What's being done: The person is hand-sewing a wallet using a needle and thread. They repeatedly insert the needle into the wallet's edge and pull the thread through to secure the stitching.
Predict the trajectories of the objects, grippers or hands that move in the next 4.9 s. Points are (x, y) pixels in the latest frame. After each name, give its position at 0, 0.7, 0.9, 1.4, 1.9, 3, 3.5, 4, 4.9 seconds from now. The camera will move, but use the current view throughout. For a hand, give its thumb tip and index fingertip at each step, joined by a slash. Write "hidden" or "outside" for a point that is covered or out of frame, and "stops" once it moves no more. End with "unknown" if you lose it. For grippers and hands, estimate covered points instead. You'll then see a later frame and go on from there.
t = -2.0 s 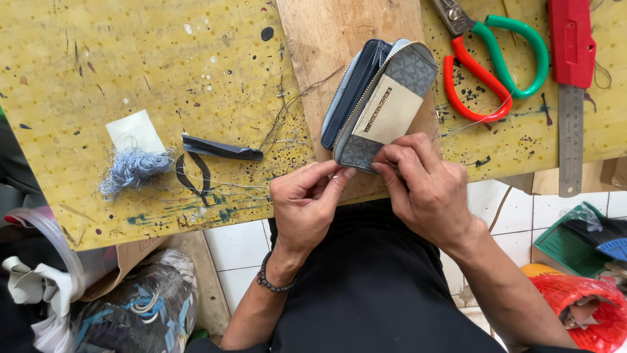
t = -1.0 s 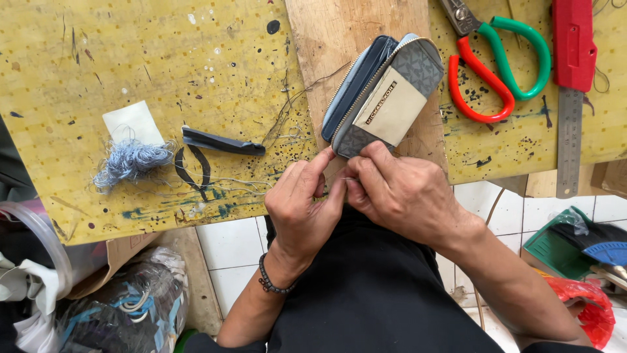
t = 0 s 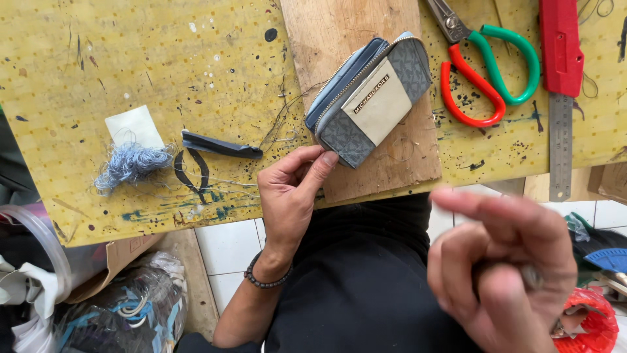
wooden-handled sewing awl needle: (529, 277) (407, 137) (397, 146) (374, 166) (376, 166) (379, 170) (410, 179) (373, 174) (378, 174)
left hand: (334, 158)/(329, 151) (347, 160)/(338, 155) (338, 154)/(333, 147) (341, 152)/(334, 144) (339, 155)/(336, 144) (346, 161)/(345, 153) (344, 160)/(336, 147) (348, 164)/(344, 156) (339, 150)/(336, 139)
right hand: (500, 277)/(489, 206) (381, 131)/(395, 103) (385, 158)/(371, 134) (357, 159)/(352, 152) (362, 160)/(359, 158) (357, 154)/(363, 158) (386, 169)/(386, 173) (356, 154)/(356, 156) (360, 167)/(356, 159)

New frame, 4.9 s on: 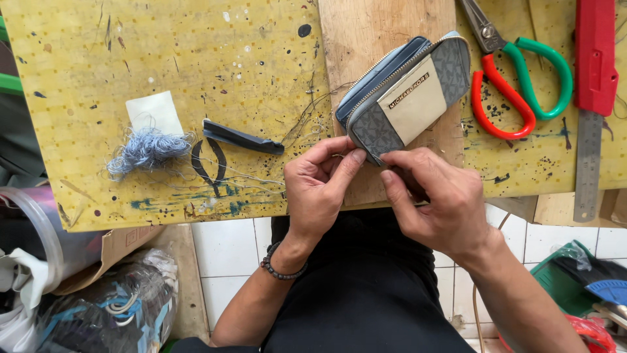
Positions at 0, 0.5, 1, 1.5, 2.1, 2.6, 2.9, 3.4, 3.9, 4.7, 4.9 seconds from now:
grey and cream zip wallet: (405, 96) (404, 93) (419, 91) (430, 90) (419, 90) (409, 91) (407, 92) (407, 92) (404, 90) (415, 88) (416, 86)
wooden-handled sewing awl needle: (404, 176) (399, 167) (415, 171) (433, 176) (406, 166) (412, 179) (417, 188) (424, 201) hidden hidden hidden
light blue sewing thread strand: hidden hidden hidden hidden hidden hidden (393, 158) (424, 157) (397, 145) (429, 139) (478, 79)
left hand: (363, 151)/(361, 140) (369, 159)/(360, 149) (382, 162)/(385, 148) (375, 162)/(376, 149) (372, 161)/(374, 148) (362, 157)/(360, 148) (360, 146)/(353, 140) (361, 147)/(357, 149) (357, 144)/(354, 142) (344, 161)/(342, 179) (306, 148)/(316, 172)
right hand: (386, 168)/(382, 159) (383, 160)/(378, 157) (408, 169)/(418, 186) (417, 160)/(414, 164) (401, 160)/(406, 164) (393, 154)/(390, 152) (410, 164)/(414, 165) (378, 185)/(405, 174) (398, 164)/(393, 156) (487, 178)/(484, 189) (391, 148)/(397, 141)

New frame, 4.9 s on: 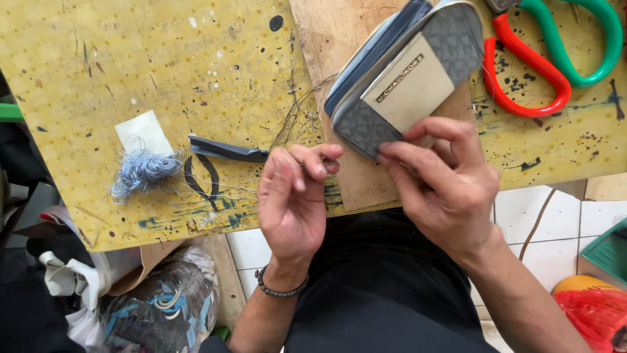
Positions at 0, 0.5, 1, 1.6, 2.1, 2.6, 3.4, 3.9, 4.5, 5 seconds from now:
grey and cream zip wallet: (404, 78) (404, 77) (408, 82) (402, 85) (423, 96) (463, 102) (455, 108) (447, 105) (457, 106) (456, 104)
light blue sewing thread strand: (482, 59) (482, 67) (487, 77) (486, 83) hidden hidden hidden hidden hidden hidden
left hand: (287, 164)/(302, 189) (350, 150)/(348, 143) (357, 154)/(350, 153) (370, 160)/(360, 152) (374, 168)/(378, 163) (365, 186)/(357, 161) (380, 192)/(395, 175) (405, 185)/(413, 170) (401, 184)/(417, 168) (397, 184)/(401, 169)
right hand: (388, 150)/(391, 143) (386, 148)/(385, 145) (384, 143)/(390, 141) (394, 169)/(388, 154) (409, 167)/(419, 191) (447, 171)/(471, 198) (461, 168)/(488, 198) (464, 160)/(473, 189) (466, 168)/(494, 199) (468, 172)/(499, 203)

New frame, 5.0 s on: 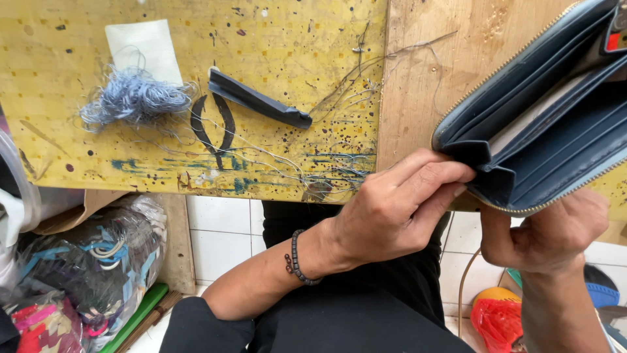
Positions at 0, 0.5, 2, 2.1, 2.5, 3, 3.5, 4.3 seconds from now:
grey and cream zip wallet: (539, 116) (536, 109) (519, 96) (523, 92) (516, 89) (518, 90) (522, 85) (506, 87)
light blue sewing thread strand: hidden hidden (482, 191) (472, 192) (580, 117) (534, 151) (494, 180) (615, 153)
left hand: (458, 187)/(472, 172) (444, 182)/(467, 170) (475, 175)/(451, 183) (462, 167)/(444, 173) (444, 164)/(431, 167) (390, 158)/(378, 188) (449, 165)/(438, 165) (448, 164)/(436, 161)
right hand: (505, 188)/(531, 226) (506, 182)/(500, 209) (479, 200)/(489, 201) (467, 231)/(475, 229) (471, 209)/(464, 174) unknown

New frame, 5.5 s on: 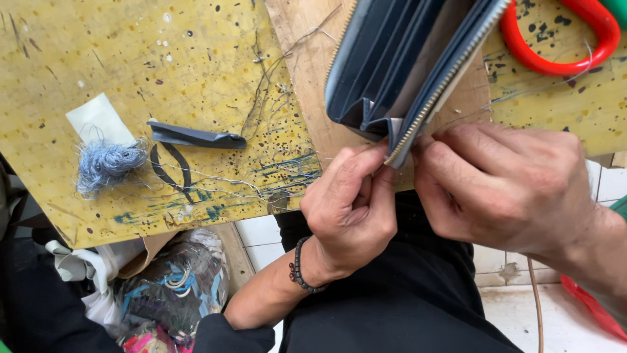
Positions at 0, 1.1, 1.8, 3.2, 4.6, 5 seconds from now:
grey and cream zip wallet: (411, 69) (451, 43) (477, 55) (393, 38) (385, 42) (385, 44)
wooden-handled sewing awl needle: hidden hidden hidden (484, 164) (419, 159) (423, 157)
light blue sewing thread strand: (509, 96) (515, 92) hidden (465, 117) (498, 96) (504, 93)
left hand: (382, 155)/(388, 149) (367, 151)/(385, 123) (385, 204)/(387, 197) (367, 144)/(355, 145) (377, 141)/(364, 137) (379, 143)/(367, 143)
right hand: (433, 136)/(448, 171) (414, 137)/(449, 157) (473, 138)/(485, 140) (442, 144)/(448, 143) (405, 148)/(395, 136) (418, 145)/(401, 136)

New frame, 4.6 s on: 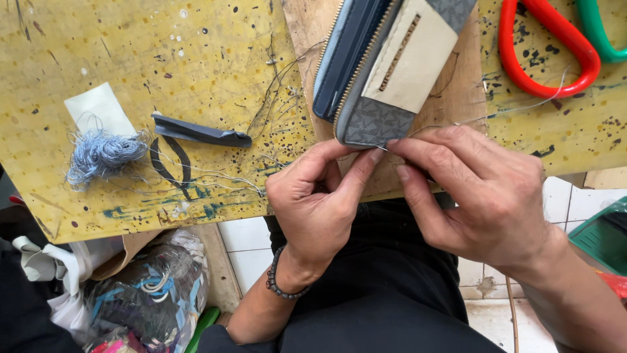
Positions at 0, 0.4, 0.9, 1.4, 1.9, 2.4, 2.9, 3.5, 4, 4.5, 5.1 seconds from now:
grey and cream zip wallet: (392, 59) (393, 62) (447, 77) (460, 65) (442, 64) (396, 54) (389, 60) (391, 58) (397, 57) stops
wooden-handled sewing awl needle: (416, 169) (420, 167) (423, 169) (425, 171) (428, 173) (436, 185) (445, 197) (434, 208) (438, 213) hidden hidden
light blue sewing thread strand: (490, 116) (496, 113) (508, 112) (365, 189) (495, 118) (503, 116) (456, 127) (381, 171) (371, 152) (277, 164) (410, 152)
left hand: (377, 150)/(365, 145) (379, 152)/(368, 151) (370, 160)/(383, 149) (341, 219)/(340, 215) (368, 168)/(371, 152) (371, 164)/(358, 151) (363, 148)/(346, 161) (358, 142)/(348, 157) (357, 142)/(345, 148) (296, 177)/(285, 205) (353, 144)/(349, 145)
right hand: (404, 158)/(396, 146) (415, 156)/(400, 146) (409, 166)/(430, 173) (421, 153)/(448, 183) (412, 153)/(425, 171) (394, 146)/(389, 139) (406, 174)/(419, 172) (401, 180)/(401, 181) (408, 224)/(386, 171) (499, 148)/(497, 140) (382, 143)/(402, 139)

